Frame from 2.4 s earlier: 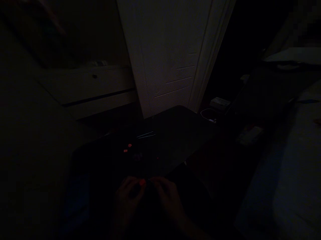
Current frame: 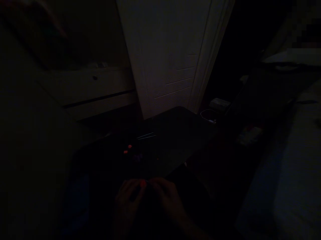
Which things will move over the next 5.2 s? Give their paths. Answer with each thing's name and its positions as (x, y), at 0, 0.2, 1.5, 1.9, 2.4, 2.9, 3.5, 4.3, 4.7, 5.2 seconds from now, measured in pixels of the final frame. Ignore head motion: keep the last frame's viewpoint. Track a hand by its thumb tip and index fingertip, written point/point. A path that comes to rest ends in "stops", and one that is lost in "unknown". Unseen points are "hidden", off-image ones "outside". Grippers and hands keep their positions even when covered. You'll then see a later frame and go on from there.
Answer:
small red-handled craft knife: (151, 182) (151, 183) (154, 183) (154, 183) (156, 180) (156, 182) (156, 183) (160, 182) (157, 183) (157, 182)
right hand: (153, 182)/(148, 182) (152, 183)/(147, 185) (155, 184)/(152, 184) (155, 184)/(150, 185) (155, 180)/(150, 181) (156, 181)/(151, 182) (158, 183)/(154, 183) (159, 181)/(155, 182) (158, 183)/(154, 184) (158, 183)/(152, 186)

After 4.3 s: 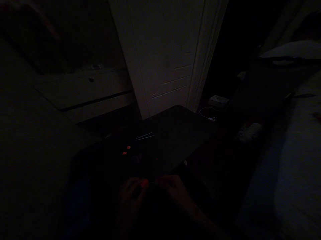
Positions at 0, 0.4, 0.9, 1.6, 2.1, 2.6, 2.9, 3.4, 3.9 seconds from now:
right hand: (158, 180)/(154, 182) (157, 183)/(153, 184) (156, 182)/(151, 186) (157, 178)/(152, 179) (157, 177)/(151, 178) (154, 184)/(147, 183) (153, 184)/(148, 187) (155, 182)/(150, 185) (152, 184)/(146, 185)

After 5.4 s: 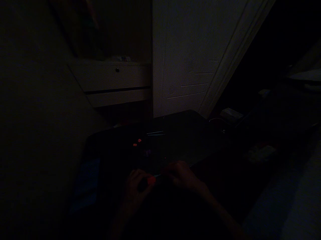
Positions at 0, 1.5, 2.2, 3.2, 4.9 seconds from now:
right hand: (165, 173)/(160, 177) (162, 179)/(156, 183) (161, 180)/(153, 182) (159, 175)/(154, 177) (87, 195)/(73, 202)

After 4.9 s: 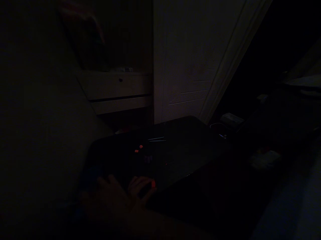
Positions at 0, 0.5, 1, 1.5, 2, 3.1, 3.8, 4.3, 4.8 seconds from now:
small red-handled craft knife: hidden (141, 170) (161, 181) (162, 182) (161, 188) (162, 184) (161, 182) (164, 185) (162, 179)
right hand: (91, 201)/(77, 208) (141, 173)/(138, 176) (162, 181)/(160, 185) (165, 186)/(158, 182) (162, 194)/(154, 190) (162, 189)/(154, 189) (160, 188)/(157, 190) (166, 184)/(165, 189) (162, 185)/(160, 188)

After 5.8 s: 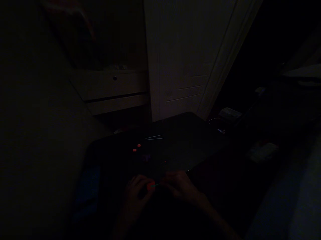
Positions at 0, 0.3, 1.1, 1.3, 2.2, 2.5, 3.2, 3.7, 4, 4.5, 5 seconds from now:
left hand: (153, 186)/(154, 183) (153, 186)/(153, 182) (153, 184)/(152, 181) (150, 189)/(155, 184) (151, 185)/(150, 182) (150, 184)/(148, 182) (151, 185)/(149, 182) (151, 184)/(149, 183) (150, 184)/(148, 182) (149, 185)/(146, 180) (150, 185)/(147, 183)
right hand: (162, 183)/(161, 188) (167, 178)/(165, 183) (161, 183)/(154, 184) (161, 185)/(154, 185) (166, 183)/(159, 180) (160, 189)/(152, 183) (159, 193)/(151, 183) (155, 195)/(146, 184) (161, 189)/(152, 180) (158, 191)/(150, 183) (158, 192)/(149, 185)

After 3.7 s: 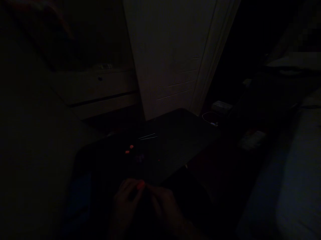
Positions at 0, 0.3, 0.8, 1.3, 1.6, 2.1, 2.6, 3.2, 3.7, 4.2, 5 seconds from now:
right hand: (149, 195)/(139, 186) (154, 188)/(145, 181) (152, 191)/(143, 184) (152, 193)/(142, 186) (151, 195)/(141, 189) (152, 192)/(143, 186) (153, 194)/(143, 185) (153, 194)/(143, 185) (152, 194)/(143, 190) (152, 193)/(143, 186) (152, 194)/(142, 190)

